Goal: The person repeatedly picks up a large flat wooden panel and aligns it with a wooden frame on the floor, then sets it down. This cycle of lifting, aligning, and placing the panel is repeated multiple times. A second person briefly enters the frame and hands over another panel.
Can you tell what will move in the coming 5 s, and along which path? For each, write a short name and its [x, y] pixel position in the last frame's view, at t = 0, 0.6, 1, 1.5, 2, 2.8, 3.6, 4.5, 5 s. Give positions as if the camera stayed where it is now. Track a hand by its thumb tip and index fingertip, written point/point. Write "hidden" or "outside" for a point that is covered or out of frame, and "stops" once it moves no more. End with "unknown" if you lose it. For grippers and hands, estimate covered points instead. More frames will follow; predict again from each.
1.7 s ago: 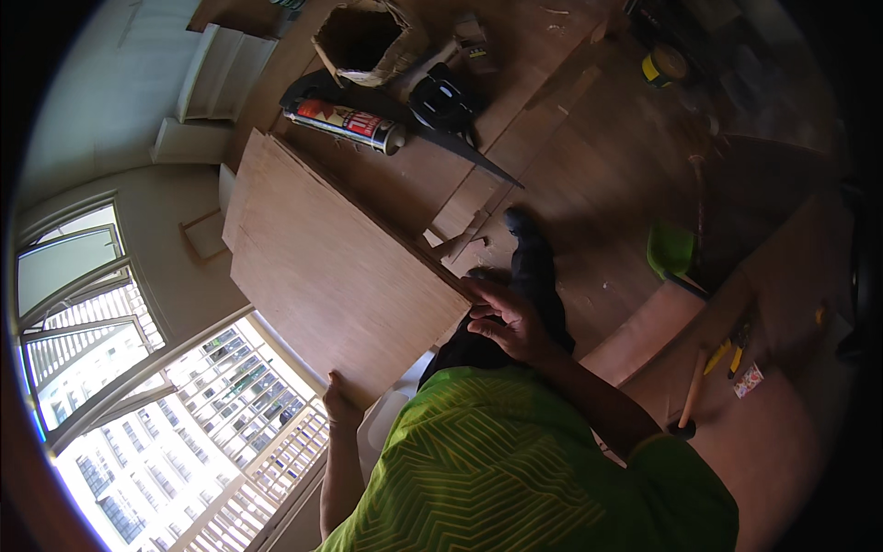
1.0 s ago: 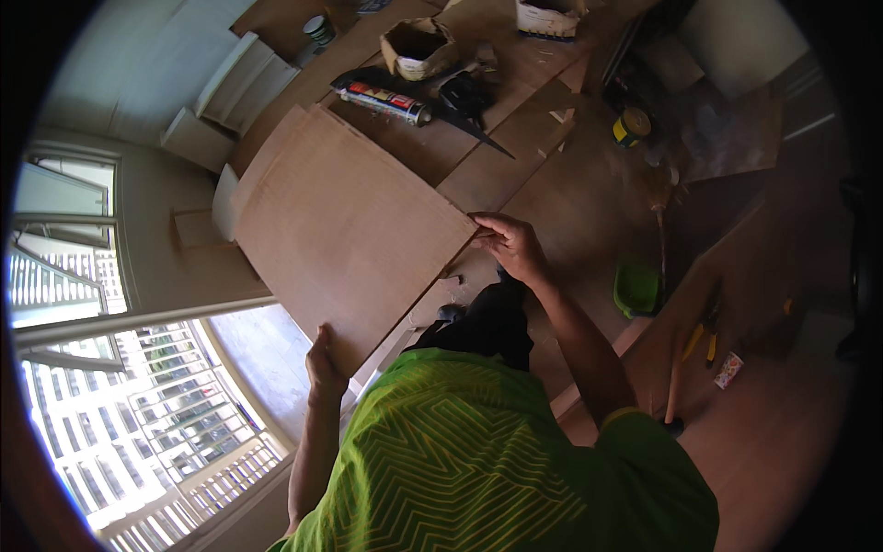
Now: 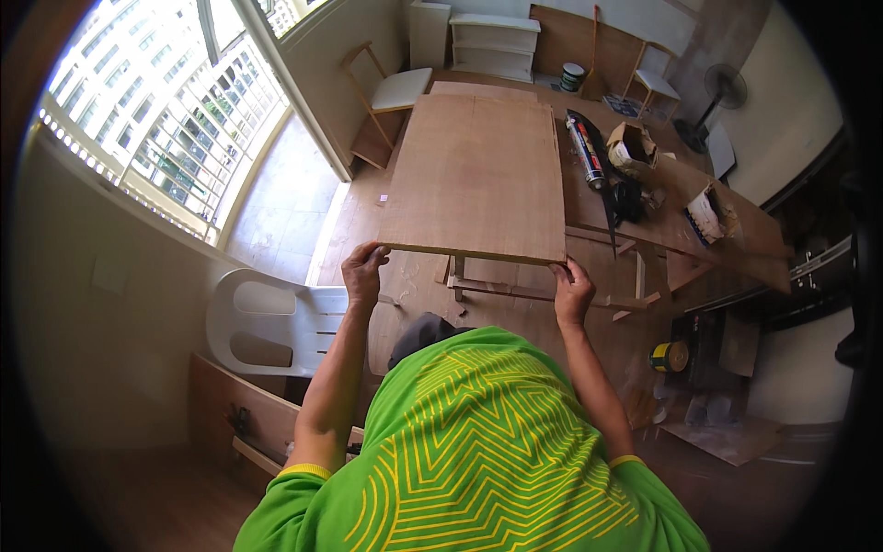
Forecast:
left hand: [382, 248]/[380, 240] [371, 244]/[374, 243] [374, 242]/[375, 244] [379, 246]/[380, 247] [380, 244]/[380, 246] [370, 245]/[373, 245] [372, 247]/[371, 248] [371, 246]/[372, 250] [366, 261]/[372, 253]
right hand: [554, 266]/[561, 257] [557, 266]/[559, 262] [558, 267]/[559, 263] [559, 267]/[563, 263] [562, 262]/[565, 260] [557, 270]/[555, 262] [559, 266]/[563, 268] [558, 267]/[563, 268] [572, 271]/[563, 270]

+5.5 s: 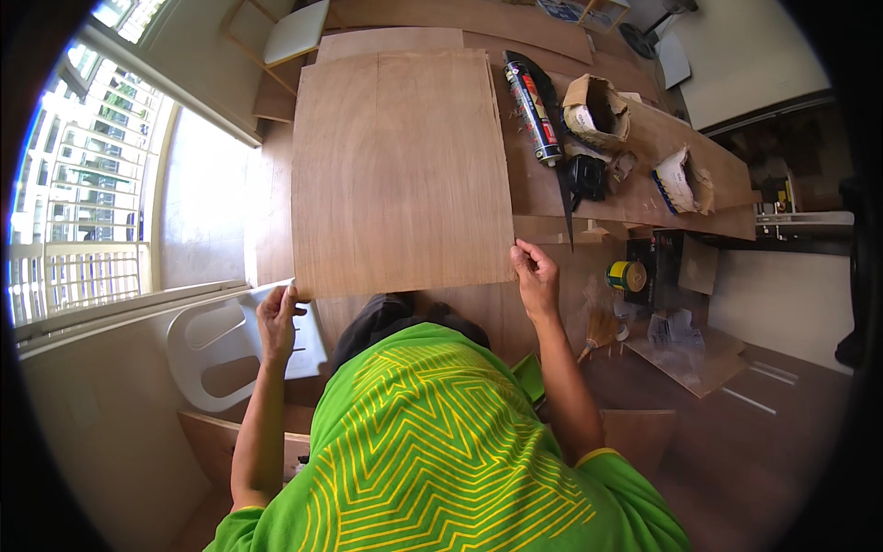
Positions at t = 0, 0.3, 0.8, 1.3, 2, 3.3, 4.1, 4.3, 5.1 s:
large plywood panel: [397, 172] [396, 167] [370, 176] [390, 159] [388, 160] [400, 164] [401, 168] [401, 165] [398, 159]
left hand: [291, 287]/[301, 296] [290, 272]/[295, 287] [275, 271]/[282, 263] [267, 272]/[278, 269] [268, 275]/[277, 271] [289, 266]/[291, 249] [295, 259]/[300, 243] [305, 278]/[310, 260] [330, 286]/[315, 254]
right hand: [514, 250]/[513, 243] [511, 254]/[510, 250] [475, 135]/[500, 116] [470, 117]/[485, 109] [471, 121]/[485, 109] [499, 258]/[504, 245] [511, 242]/[508, 237] [520, 245]/[512, 238] [527, 232]/[519, 227]

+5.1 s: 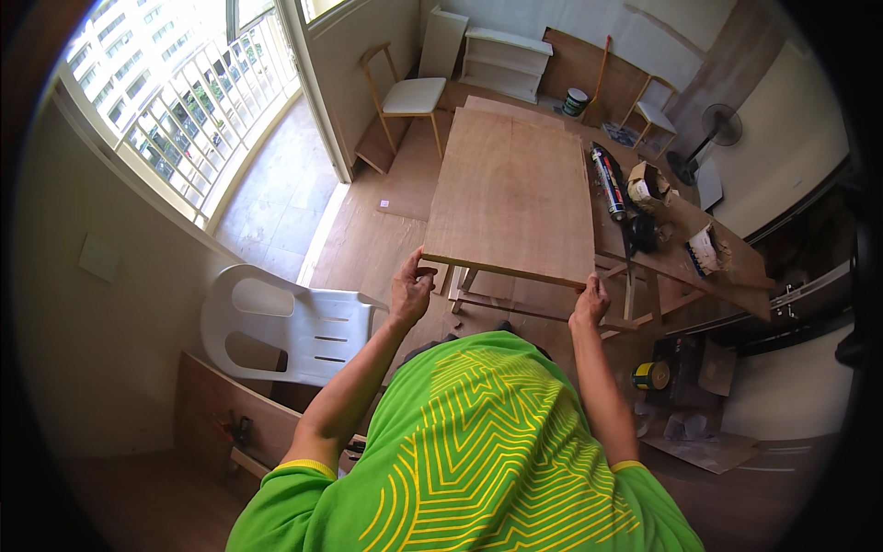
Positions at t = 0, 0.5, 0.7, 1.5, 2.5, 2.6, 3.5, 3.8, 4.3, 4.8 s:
left hand: [427, 276]/[423, 246] [449, 281]/[437, 253] [456, 284]/[439, 253] [434, 273]/[428, 260] [423, 261]/[408, 243] [420, 259]/[406, 241] [404, 258]/[403, 250] [399, 257]/[401, 252] [400, 248]/[401, 250] [398, 249]/[400, 250]
right hand: [594, 274]/[586, 273] [611, 267]/[607, 266] [618, 267]/[614, 265] [597, 281]/[594, 279] [575, 289]/[583, 284] [573, 290]/[580, 287] stops

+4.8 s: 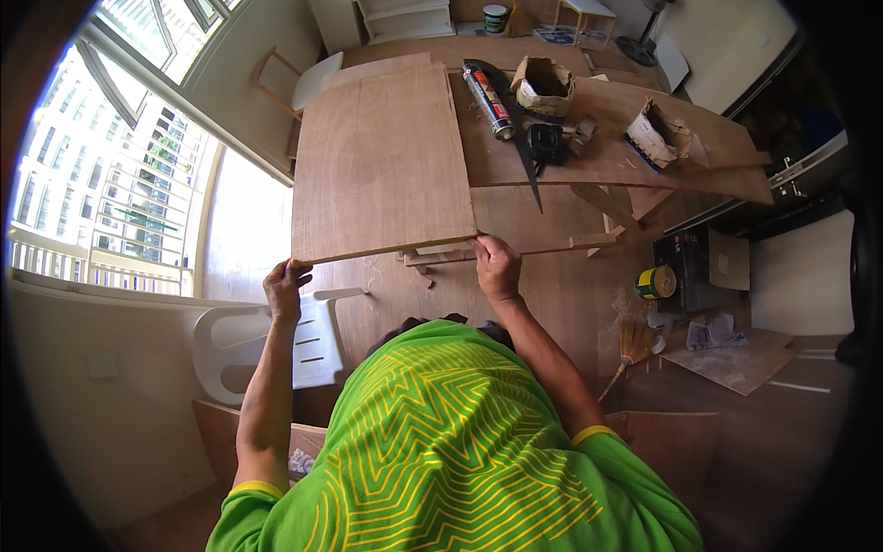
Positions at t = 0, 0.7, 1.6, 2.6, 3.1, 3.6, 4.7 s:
left hand: [293, 259]/[300, 258] [303, 265]/[303, 259] [312, 255]/[315, 253] [299, 252]/[310, 254] [287, 259]/[292, 264] [272, 264]/[277, 265] [301, 291]/[308, 291]
right hand: [474, 242]/[478, 241] [475, 240]/[484, 240] [487, 230]/[495, 229] [481, 206]/[482, 204] [462, 215]/[465, 224] [453, 212]/[461, 207] [457, 110]/[474, 100]

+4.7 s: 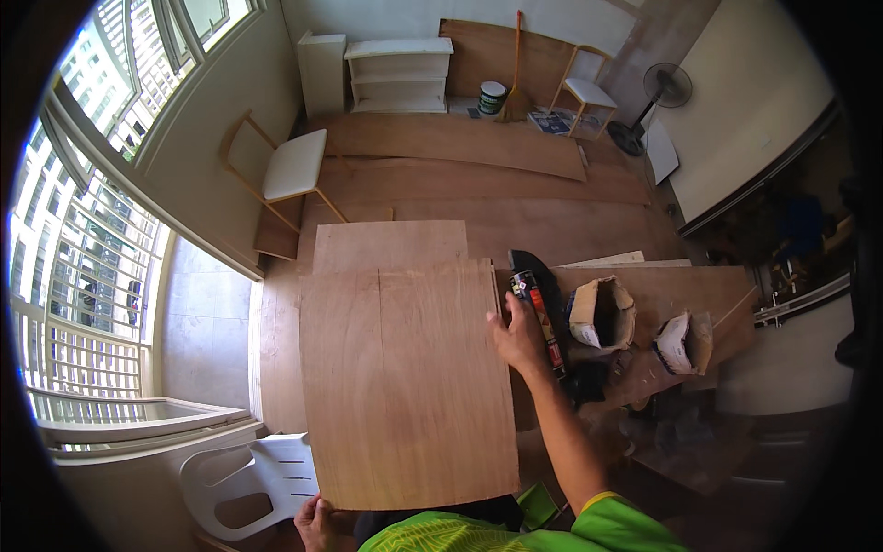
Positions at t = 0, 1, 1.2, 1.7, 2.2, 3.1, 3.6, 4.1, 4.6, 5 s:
large plywood panel: [407, 386] [362, 405] [365, 407] [417, 377] [416, 381] [409, 378] [406, 384] [414, 416] [324, 268] [391, 361]
left hand: [320, 498]/[325, 493] [348, 502]/[346, 495] [353, 505]/[346, 496] [351, 499]/[347, 490] [349, 495]/[345, 485] [352, 502]/[335, 481] [338, 495]/[325, 479] [285, 518]/[271, 489] [44, 213]/[60, 179] [276, 257]/[277, 264]
right hand: [491, 313]/[509, 294] [361, 303]/[348, 292] [332, 313]/[313, 299] [538, 311]/[556, 297] [532, 325]/[532, 322] [516, 409]/[527, 396] [497, 432]/[516, 405] [553, 425]/[544, 400] [654, 207]/[624, 161] [468, 278]/[485, 272]

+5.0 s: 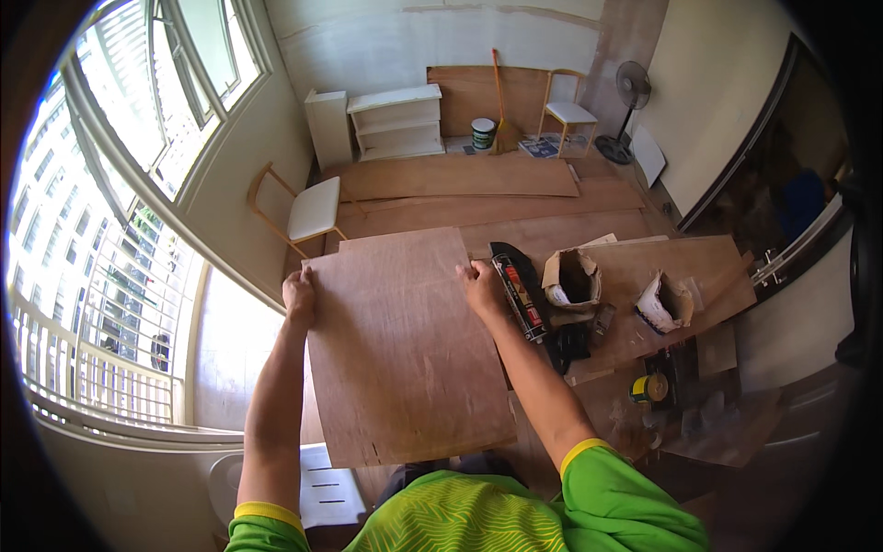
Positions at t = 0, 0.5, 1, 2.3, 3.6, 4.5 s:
large plywood panel: [403, 345] [403, 359] [398, 355] [396, 359] [412, 363] [419, 361]
left hand: [306, 267]/[308, 275] [317, 284]/[314, 293] [306, 330]/[307, 339] [302, 334]/[298, 341] [342, 435]/[347, 435] [329, 439]/[334, 436]
right hand: [457, 268]/[472, 264] [459, 290]/[471, 288] [465, 315]/[475, 311] [469, 309]/[474, 309] [518, 414]/[516, 415] [517, 424]/[507, 418]

